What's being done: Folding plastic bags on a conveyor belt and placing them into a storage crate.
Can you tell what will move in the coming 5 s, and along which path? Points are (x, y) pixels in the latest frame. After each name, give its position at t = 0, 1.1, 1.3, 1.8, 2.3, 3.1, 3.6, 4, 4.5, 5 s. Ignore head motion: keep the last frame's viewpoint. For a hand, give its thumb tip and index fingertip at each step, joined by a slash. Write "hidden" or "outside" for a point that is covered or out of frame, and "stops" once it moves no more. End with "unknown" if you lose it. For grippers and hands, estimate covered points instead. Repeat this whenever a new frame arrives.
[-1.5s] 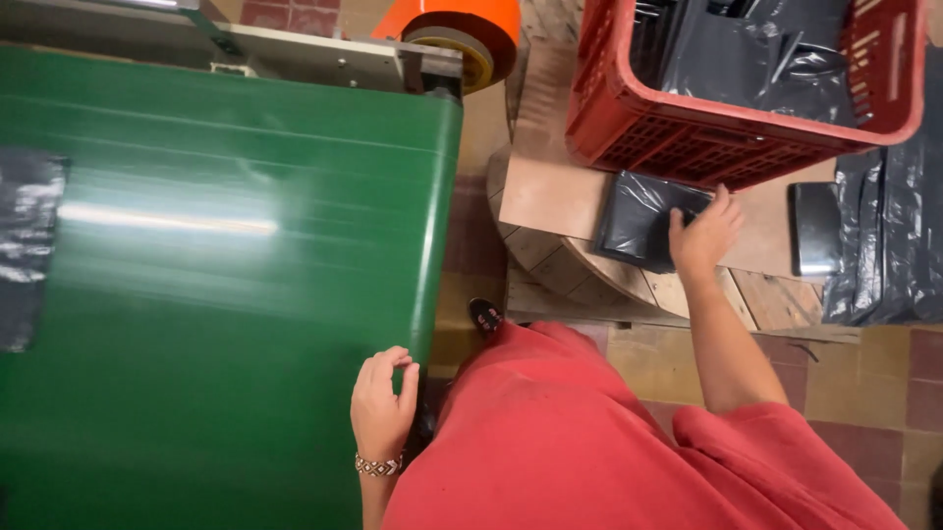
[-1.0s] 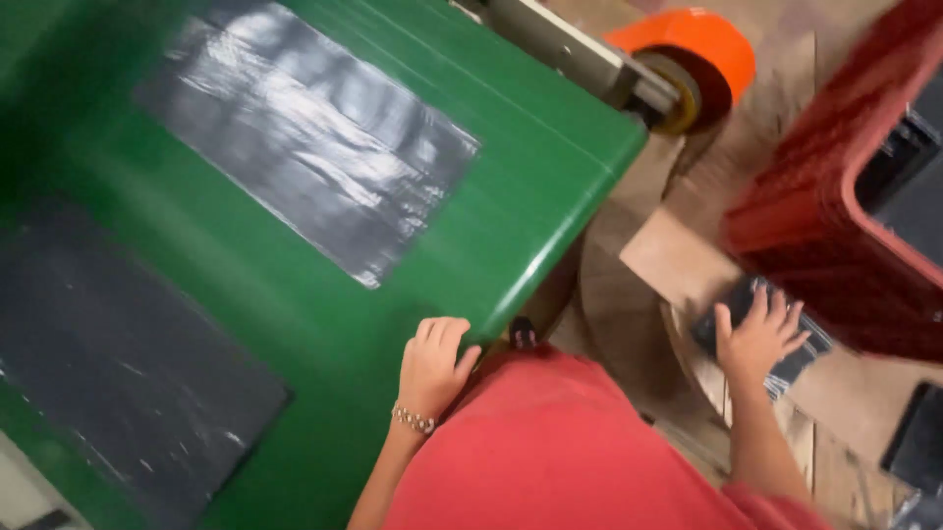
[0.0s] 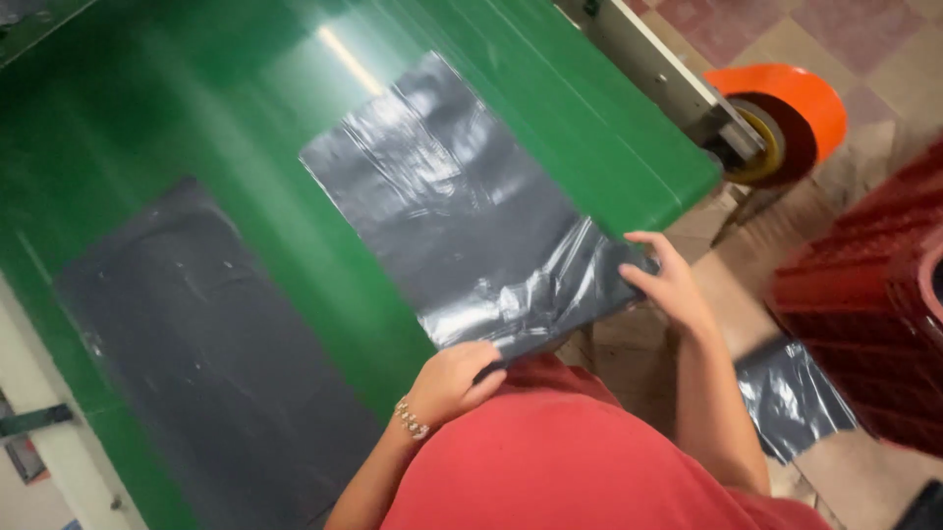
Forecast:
black plastic bag: (464, 221) (420, 190) (422, 190) (419, 190) (422, 232) (425, 235) (424, 235) (436, 238) (469, 245) (468, 241)
left hand: (505, 373)/(496, 367) (332, 170)/(318, 171) (325, 172)/(316, 175) (371, 176)/(351, 171) (307, 249)/(351, 229) (355, 242)/(330, 216) (413, 259)/(377, 220) (393, 300)/(388, 303) (428, 250)/(428, 263) (439, 375)/(390, 339)
right hand: (621, 271)/(629, 239) (458, 123)/(460, 111) (458, 112)/(458, 103) (432, 127)/(439, 109) (501, 224)/(490, 219) (489, 257)/(489, 243) (438, 248)/(441, 194) (431, 302)/(404, 260) (497, 254)/(488, 250) (473, 316)/(464, 297)

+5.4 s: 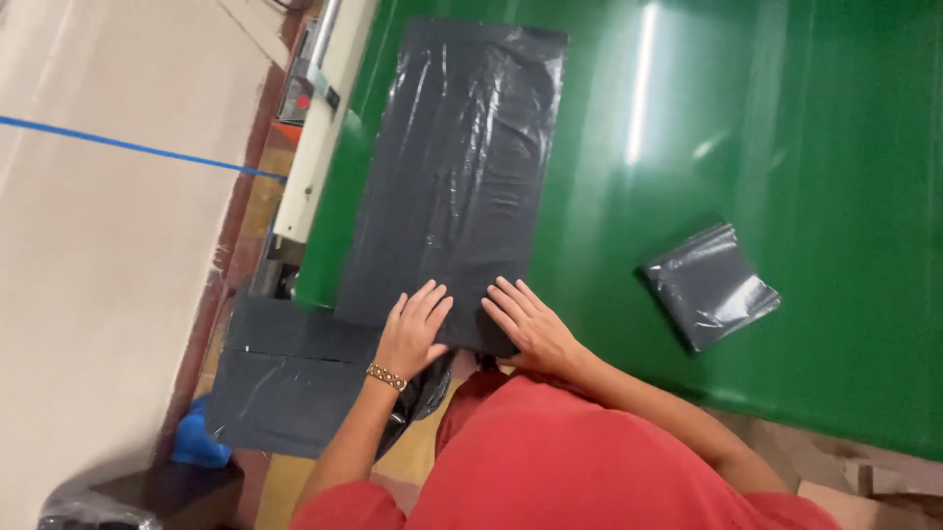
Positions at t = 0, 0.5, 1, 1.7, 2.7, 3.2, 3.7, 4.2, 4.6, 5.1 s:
black plastic bag: (457, 180) (454, 178) (463, 192) (489, 198) (473, 177) (475, 193) (479, 213) (465, 223) (464, 214) (511, 251)
left hand: (441, 347)/(451, 297) (379, 299)/(385, 289) (348, 309)/(364, 296) (415, 108)/(407, 107) (381, 232)/(370, 223) (490, 231)/(480, 186) (384, 135)/(440, 157) (383, 203)/(368, 177) (395, 246)/(394, 248) (478, 202)/(489, 248)
right hand: (501, 362)/(483, 302) (495, 313)/(480, 300) (543, 335)/(524, 316) (547, 127)/(563, 118) (488, 243)/(499, 202) (529, 137)/(549, 100) (531, 177)/(527, 159) (525, 248)/(519, 250) (502, 266)/(489, 241) (487, 299)/(481, 301)

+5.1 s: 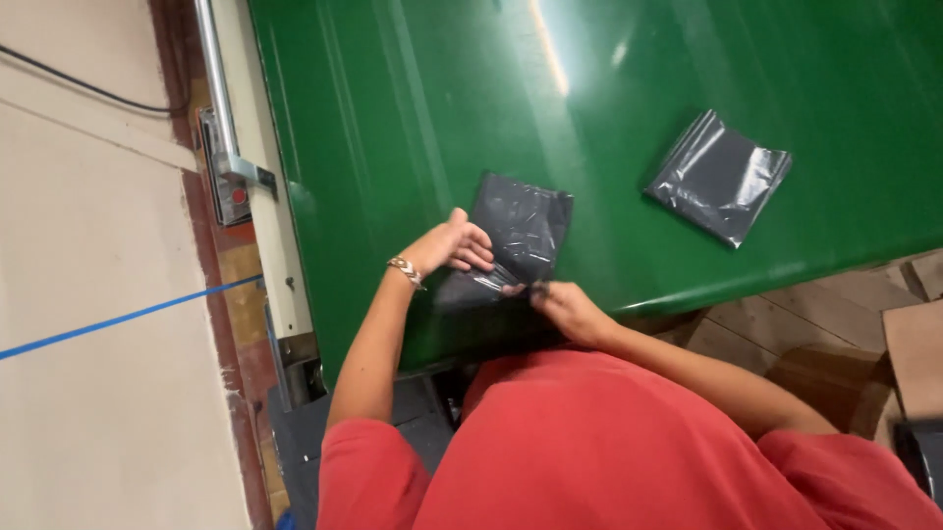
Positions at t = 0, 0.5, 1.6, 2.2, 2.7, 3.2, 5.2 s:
black plastic bag: (718, 177) (718, 177) hidden (942, 258) hidden hidden hidden
black plastic bag: (513, 238) (534, 228) (797, 167) outside outside outside outside
left hand: (461, 209)/(491, 246) (483, 219)/(470, 216) (708, 159)/(677, 135) outside (816, 298)/(810, 293) (804, 296)/(798, 292) outside
right hand: (521, 297)/(515, 301) (545, 238)/(537, 239) (755, 191)/(818, 152) (916, 291)/outside outside outside (844, 246)/(851, 238)

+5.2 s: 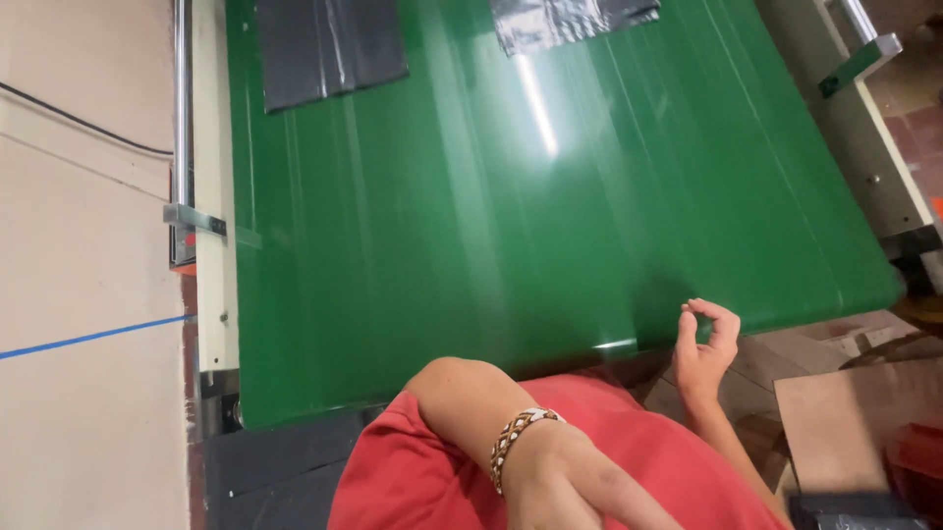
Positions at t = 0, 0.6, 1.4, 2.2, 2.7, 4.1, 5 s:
black plastic bag: (575, 21) (575, 21) (679, 187) (587, 180) (582, 174) (602, 219) (648, 233)
left hand: outside (632, 360)/(643, 300) (587, 353)/(587, 346) (504, 148)/(490, 142) (548, 169)/(530, 147) (546, 295)/(540, 294) (606, 224)/(585, 224)
right hand: (688, 313)/(691, 306) (728, 279)/(765, 264) (760, 315)/(757, 289) (623, 133)/(647, 110) (609, 132)/(618, 115) (617, 277)/(605, 245) (665, 269)/(680, 271)

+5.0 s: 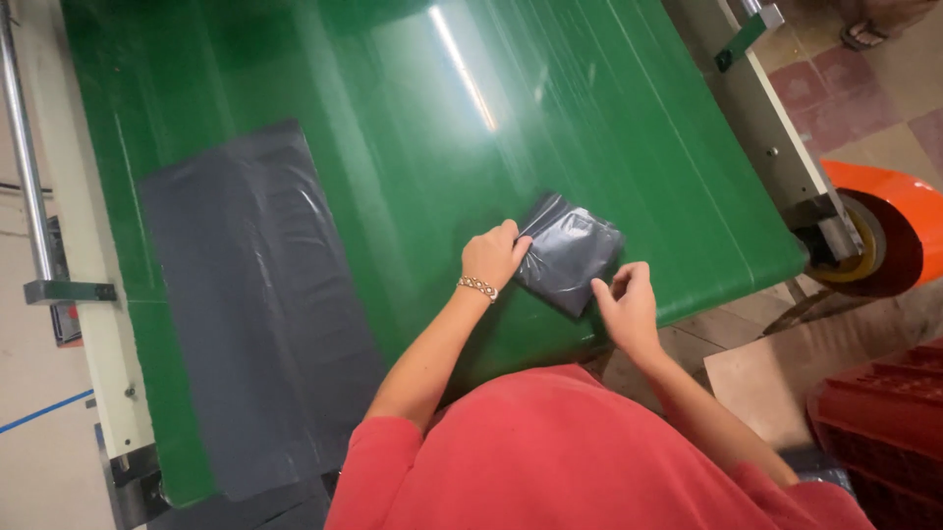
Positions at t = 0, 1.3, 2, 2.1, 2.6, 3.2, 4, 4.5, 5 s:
black plastic bag: (569, 253) (545, 257) stops
black plastic bag: (258, 309) (274, 299) (291, 230) (294, 226) (294, 224) (269, 255) (298, 258) (293, 241) (288, 238)
left hand: (530, 241)/(510, 242) (227, 482)/(225, 452) (165, 240)/(166, 242) (161, 235)/(162, 238) (155, 223)/(134, 220) (99, 258)/(160, 245) (252, 224)/(256, 209) (254, 264)/(227, 234) (224, 301)/(218, 302)
right hand: (594, 279)/(609, 279) (380, 436)/(338, 407) (288, 175)/(297, 169) (287, 165)/(304, 161) (286, 151)/(291, 121) (281, 232)/(267, 225) (300, 214)/(295, 198) (222, 247)/(209, 220) (280, 260)/(252, 227)

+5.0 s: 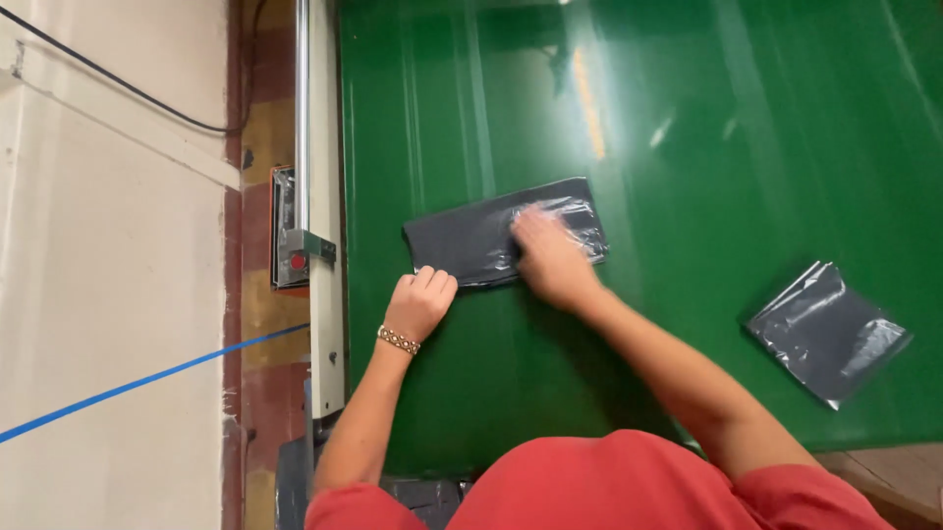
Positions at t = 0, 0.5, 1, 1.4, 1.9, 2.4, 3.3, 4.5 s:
black plastic bag: (501, 236) (530, 293) (532, 287) (595, 309) (863, 345) (840, 340) outside outside
left hand: (456, 289)/(447, 287) (477, 277)/(498, 304) (500, 280)/(479, 278) (569, 307)/(555, 300) (817, 309)/(796, 302) (807, 307)/(787, 293) outside (927, 483)/(942, 470)
right hand: (523, 262)/(515, 223) (551, 346)/(541, 344) (552, 295)/(545, 294) (617, 321)/(617, 303) (912, 366)/outside (870, 351)/(924, 331) outside outside

